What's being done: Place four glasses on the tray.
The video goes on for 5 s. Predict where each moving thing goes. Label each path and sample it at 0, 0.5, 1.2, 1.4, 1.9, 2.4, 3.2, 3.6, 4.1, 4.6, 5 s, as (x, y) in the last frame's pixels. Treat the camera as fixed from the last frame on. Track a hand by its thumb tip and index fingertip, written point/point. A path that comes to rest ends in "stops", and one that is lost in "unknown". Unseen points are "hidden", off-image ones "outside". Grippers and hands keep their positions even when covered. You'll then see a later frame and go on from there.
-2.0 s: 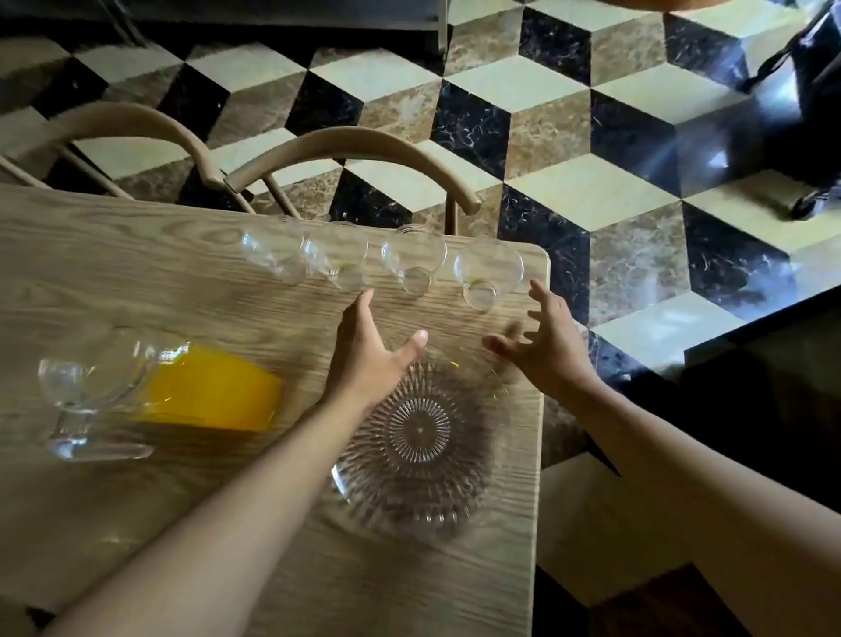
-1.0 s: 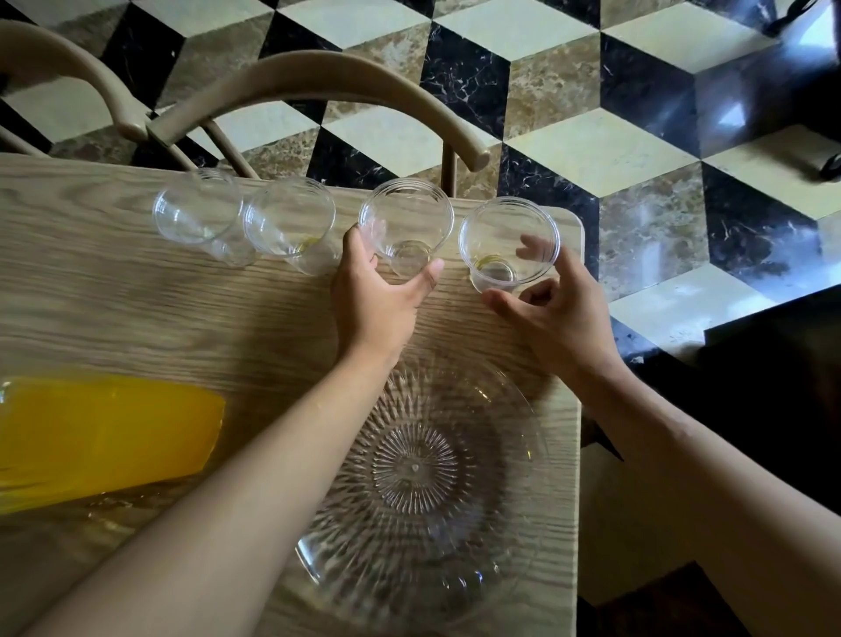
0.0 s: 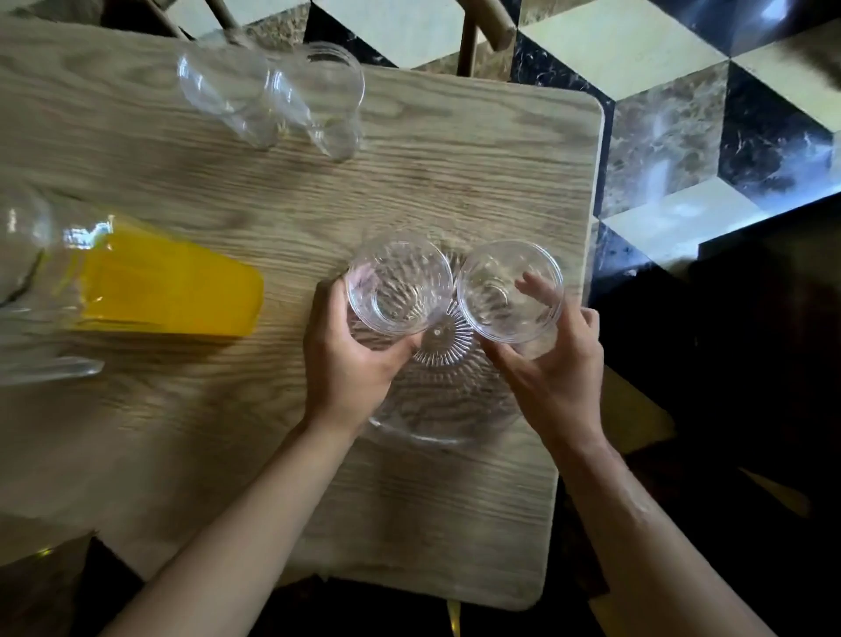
clear plastic cup: (322, 100) (322, 100) (322, 100) (322, 100) (322, 100) (322, 100) (322, 100) (322, 100) (331, 101) (334, 86) outside
clear plastic cup: (231, 89) (231, 89) (231, 89) (231, 89) (231, 89) (231, 89) (231, 89) (231, 89) (231, 85) (200, 54) outside
left hand: (422, 326)/(368, 273) (420, 317)/(371, 269) (412, 317)/(366, 269) (416, 319)/(365, 270) (400, 345)/(319, 270) (340, 400)/(214, 291) outside (183, 151)/(148, 69) (250, 149)/(228, 75) (231, 116)/(220, 61) (66, 33)/outside
right hand: (480, 339)/(525, 280) (473, 338)/(515, 278) (470, 343)/(515, 281) (466, 341)/(518, 286) (479, 367)/(559, 284) (484, 377)/(575, 222) (212, 79)/outside (367, 163)/(412, 79) (349, 168)/(351, 88) (337, 150)/(351, 88) (329, 96)/outside

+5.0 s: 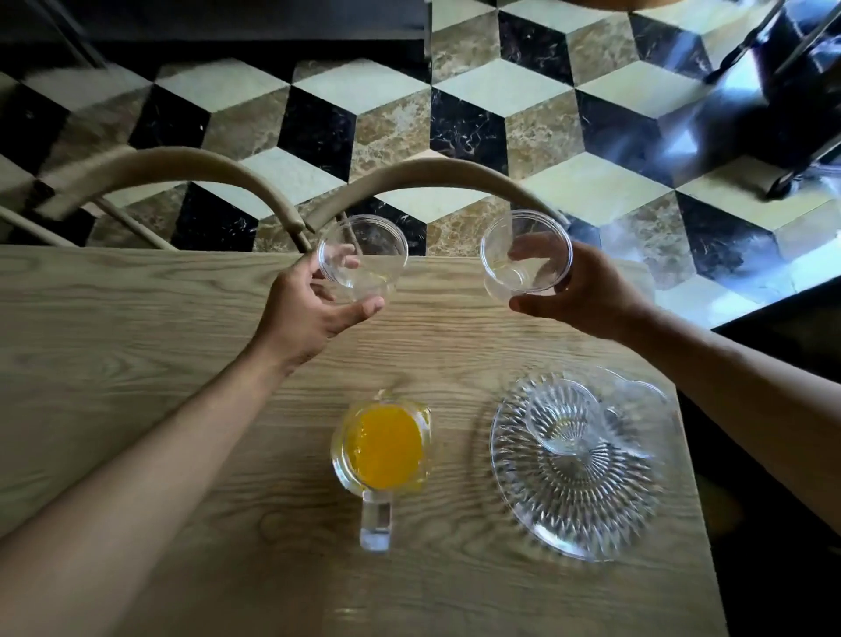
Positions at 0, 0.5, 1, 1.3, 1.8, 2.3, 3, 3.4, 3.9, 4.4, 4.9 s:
clear plastic cup: (523, 256) (790, 370) (822, 613) (727, 572) (655, 510) (652, 503) (649, 500) stops
clear plastic cup: (363, 260) (429, 359) outside (579, 572) (553, 506) (566, 495) (561, 489) (559, 488) (568, 495) stops
left hand: (383, 300)/(357, 251) (484, 440)/(375, 310) outside/(577, 633) (582, 604)/(536, 535) (550, 544)/(516, 482) (565, 530)/(527, 470) (556, 528)/(519, 473) (560, 528)/(519, 474) (568, 543)/(511, 476) outside/(518, 569) outside
right hand: (513, 304)/(516, 246) (700, 436)/(735, 338) (745, 635)/(770, 552) (677, 600)/(699, 531) (626, 538)/(649, 486) (623, 534)/(648, 479) (619, 531)/(644, 474) (618, 531)/(643, 471) (633, 552)/(670, 481) outside/(754, 563) outside/(687, 616)

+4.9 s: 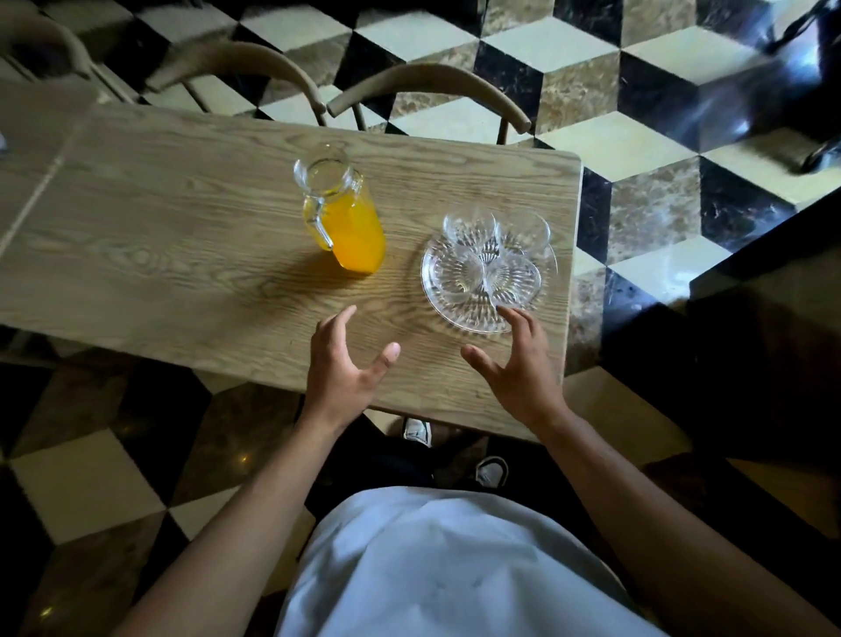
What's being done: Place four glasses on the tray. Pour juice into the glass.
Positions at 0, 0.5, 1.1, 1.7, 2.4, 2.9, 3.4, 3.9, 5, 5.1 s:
glass pitcher of orange juice: (342, 217) (342, 217) (342, 217) (348, 203) (347, 202) (341, 228) (405, 293) (536, 361) (602, 303) (605, 301)
left hand: (392, 344)/(354, 312) (317, 286)/(290, 265) (330, 256)/(317, 218) (341, 247)/(343, 216) (347, 252)/(350, 224) (349, 280)/(340, 246) (423, 359)/(396, 314) (543, 424)/(507, 368) (632, 346)/(579, 326) (639, 340)/(584, 322)
right hand: (461, 348)/(492, 307) (349, 272)/(373, 250) (321, 227)/(328, 220) (322, 222)/(322, 226) (322, 218)/(323, 234) (330, 245)/(329, 263) (425, 297)/(416, 326) (589, 357)/(582, 390) (640, 270)/(648, 302) (644, 267)/(649, 299)

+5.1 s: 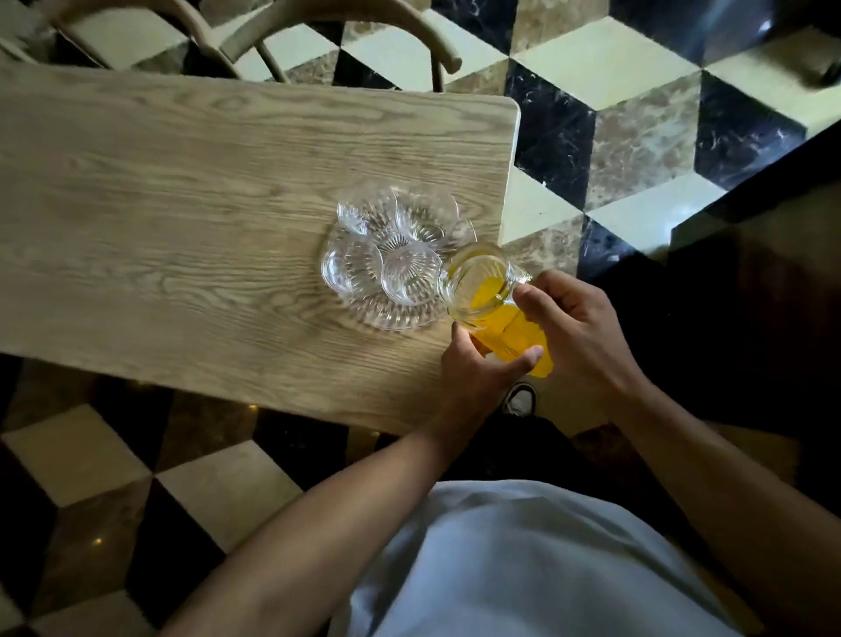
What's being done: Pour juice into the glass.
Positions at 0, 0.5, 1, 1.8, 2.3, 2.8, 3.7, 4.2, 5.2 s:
glass pitcher of orange juice: (495, 310) (503, 311) (488, 303) (480, 300) (478, 295) (472, 289) stops
left hand: (541, 350)/(490, 323) (545, 348)/(506, 332) (537, 339)/(502, 333) (535, 333)/(507, 332) (544, 324)/(516, 327) (540, 309)/(516, 325) (541, 302)/(521, 337) (541, 298)/(526, 335) (544, 296)/(518, 331)
right hand: (517, 285)/(532, 317) (511, 279)/(534, 309) (489, 268)/(517, 296) (458, 256)/(492, 280) (452, 251)/(485, 271) (443, 245)/(472, 260) (436, 242)/(471, 260) (435, 244)/(468, 261) (434, 237)/(464, 256)

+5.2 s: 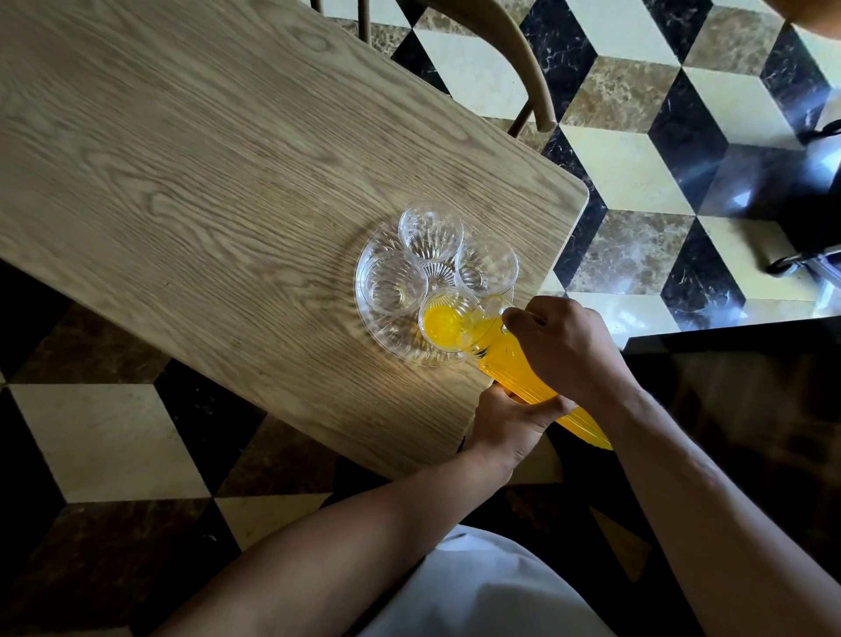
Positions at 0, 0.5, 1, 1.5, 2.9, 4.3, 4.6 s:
glass pitcher of orange juice: (530, 376) (531, 372) (530, 373) (529, 374) (539, 362) (634, 320) (618, 311)
left hand: (577, 399)/(533, 417) (579, 395)/(531, 417) (576, 400)/(535, 416) (576, 400)/(533, 418) (578, 387)/(528, 392) (677, 331)/(593, 353) (663, 321)/(583, 345)
right hand: (510, 307)/(537, 341) (510, 303)/(535, 338) (509, 305)/(531, 338) (506, 306)/(530, 341) (534, 305)/(564, 340) (638, 260)/(657, 291) (611, 249)/(647, 278)

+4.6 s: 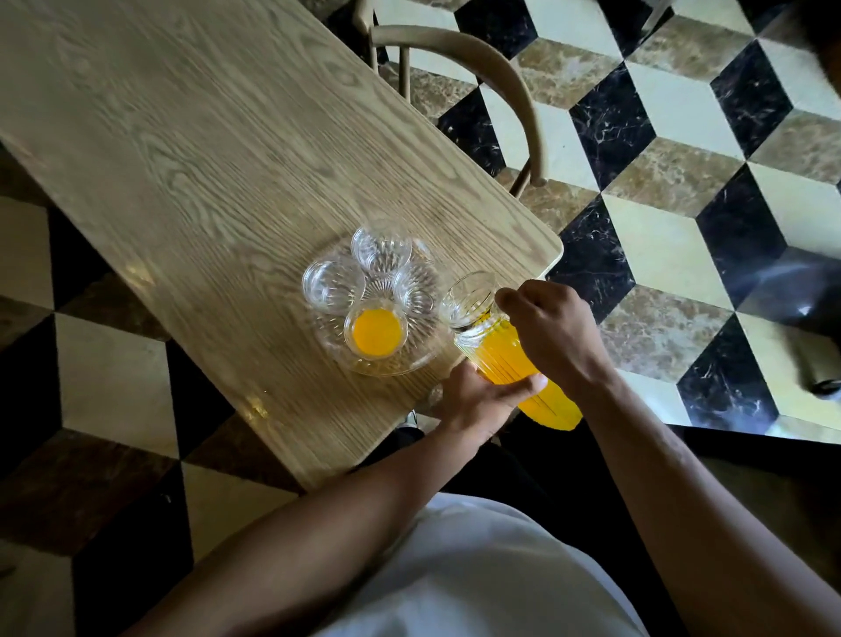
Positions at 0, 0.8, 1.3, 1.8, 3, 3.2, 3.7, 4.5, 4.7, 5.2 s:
glass pitcher of orange juice: (511, 355) (505, 333) (503, 330) (501, 324) (501, 317) stops
left hand: (554, 375)/(493, 387) (535, 356)/(498, 369) (539, 343)/(500, 369) (553, 325)/(506, 365) (545, 321)/(506, 361) (544, 319)/(507, 360) (549, 321)/(514, 356) (548, 315)/(525, 356) (548, 314)/(527, 350) (546, 308)/(516, 359)
right hand: (502, 291)/(525, 324) (476, 268)/(500, 297) (466, 261)/(492, 286) (460, 258)/(485, 283) (454, 251)/(481, 276) (453, 248)/(479, 274) (454, 251)/(480, 276) (451, 248)/(473, 273) (451, 247)/(472, 272) (455, 249)/(484, 272)

